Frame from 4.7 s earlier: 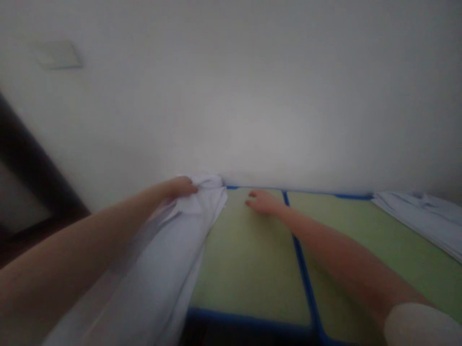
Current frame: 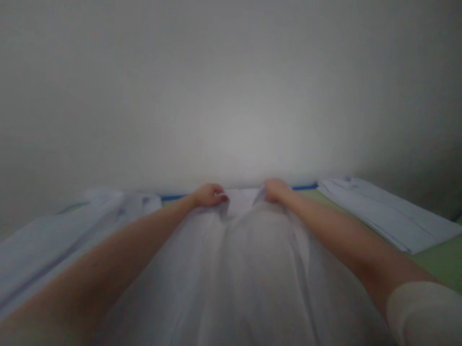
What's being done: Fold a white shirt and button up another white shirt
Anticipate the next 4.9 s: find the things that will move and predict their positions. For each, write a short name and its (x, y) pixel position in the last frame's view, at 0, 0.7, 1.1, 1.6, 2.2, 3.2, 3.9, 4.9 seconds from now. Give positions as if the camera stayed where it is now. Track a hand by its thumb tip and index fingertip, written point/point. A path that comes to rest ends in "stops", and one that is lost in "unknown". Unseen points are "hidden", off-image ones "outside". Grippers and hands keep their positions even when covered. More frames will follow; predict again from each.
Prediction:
white button-up shirt: (245, 274) (245, 271) (252, 261) (248, 263) (249, 269) (243, 248) (244, 242) (243, 244)
left hand: (224, 199)/(222, 197) (238, 205)/(244, 190) (231, 182)/(228, 181) (223, 180)/(215, 174) (209, 191)/(203, 195) (241, 198)/(240, 197) (243, 198)/(241, 184) (241, 205)/(243, 185)
right hand: (268, 197)/(267, 190) (258, 196)/(262, 197) (278, 198)/(275, 192) (286, 191)/(289, 182) (291, 192)/(294, 196) (254, 193)/(250, 194) (251, 192)/(248, 193) (245, 192)/(247, 195)

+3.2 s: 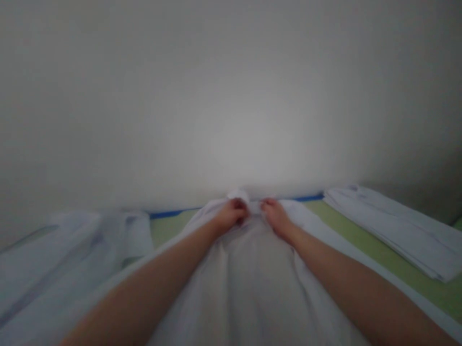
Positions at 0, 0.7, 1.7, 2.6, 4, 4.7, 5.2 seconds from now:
white button-up shirt: (254, 279) (255, 270) (254, 274) (251, 270) (248, 265) (247, 264) (246, 261)
left hand: (248, 213)/(246, 211) (250, 212)/(246, 195) (248, 221)/(249, 196) (250, 199)/(252, 199) (244, 202)/(247, 204) stops
right hand: (263, 206)/(257, 206) (259, 205)/(254, 206) (252, 206)/(255, 208) (247, 209)/(247, 210) (247, 203)/(246, 203) stops

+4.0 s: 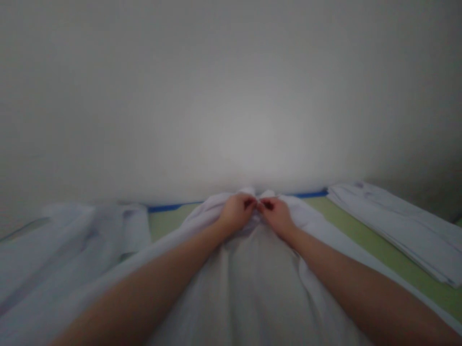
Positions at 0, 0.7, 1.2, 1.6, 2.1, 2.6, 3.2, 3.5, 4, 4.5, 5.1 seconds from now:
white button-up shirt: (258, 279) (258, 277) (256, 275) (255, 273) stops
left hand: (254, 205)/(258, 206) (252, 205)/(256, 205) (253, 205)/(255, 206) (251, 210)/(251, 208) (249, 208)/(252, 207) (254, 202)/(256, 204) (252, 202)/(253, 205) (254, 202)/(253, 205) (249, 194)/(248, 200) (249, 207)/(255, 201) (253, 218)/(252, 219)
right hand: (258, 206)/(256, 205) (257, 205)/(255, 209) (259, 202)/(255, 208) (257, 205)/(253, 211) (256, 205)/(251, 208) (255, 203)/(253, 204) (254, 202)/(254, 206) (256, 203)/(255, 204) (255, 195)/(254, 203) (265, 212)/(265, 212) (274, 220)/(274, 221)

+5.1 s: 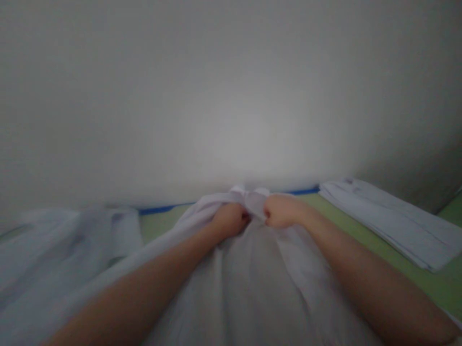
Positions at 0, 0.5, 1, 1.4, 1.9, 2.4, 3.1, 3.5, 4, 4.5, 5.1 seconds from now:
white button-up shirt: (251, 277) (249, 279) (251, 282) (252, 280) (253, 281) (252, 282) (252, 282) (252, 284) (252, 284) (255, 286) (257, 288)
right hand: (271, 222)/(271, 222) (253, 232)/(252, 230) (257, 212)/(256, 215) (256, 214)/(255, 218) (256, 219)/(256, 224) (255, 223)/(248, 222) (252, 222)/(254, 225) (254, 223)/(254, 225) (254, 225)/(252, 224) stops

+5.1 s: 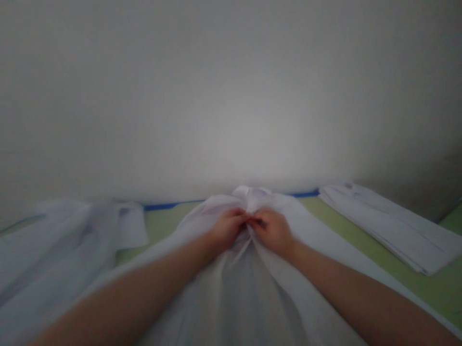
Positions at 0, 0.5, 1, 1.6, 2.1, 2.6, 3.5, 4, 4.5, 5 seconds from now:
white button-up shirt: (248, 279) (249, 279) (250, 278) (253, 279) (255, 276) (255, 276) (260, 275) (262, 275) (263, 274) (265, 273)
right hand: (250, 223)/(248, 222) (250, 225)/(248, 227) (252, 222)/(252, 224) (259, 220)/(258, 222) (256, 224)/(261, 216) (276, 235)/(275, 232) (297, 240)/(294, 237) (300, 238)/(296, 237) stops

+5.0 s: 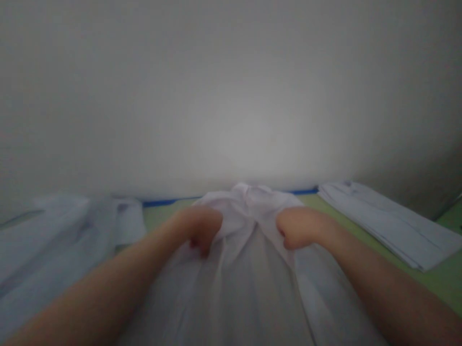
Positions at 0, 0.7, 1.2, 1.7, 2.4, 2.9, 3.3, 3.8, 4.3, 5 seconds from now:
white button-up shirt: (249, 275) (253, 273) (255, 276) (255, 271) (261, 270) (263, 270) (263, 268) (264, 267) (265, 266) (268, 268)
left hand: (203, 259)/(201, 250) (203, 263)/(205, 271) (224, 269)/(237, 272) unknown
right hand: (290, 241)/(287, 239) (294, 239)/(290, 237) (295, 241)/(291, 239) (294, 241)/(290, 238) (281, 248)/(282, 248) (271, 238)/(277, 247) (267, 250)/(270, 258) (268, 255)/(275, 265) (272, 255)/(270, 263) (272, 252)/(273, 256)

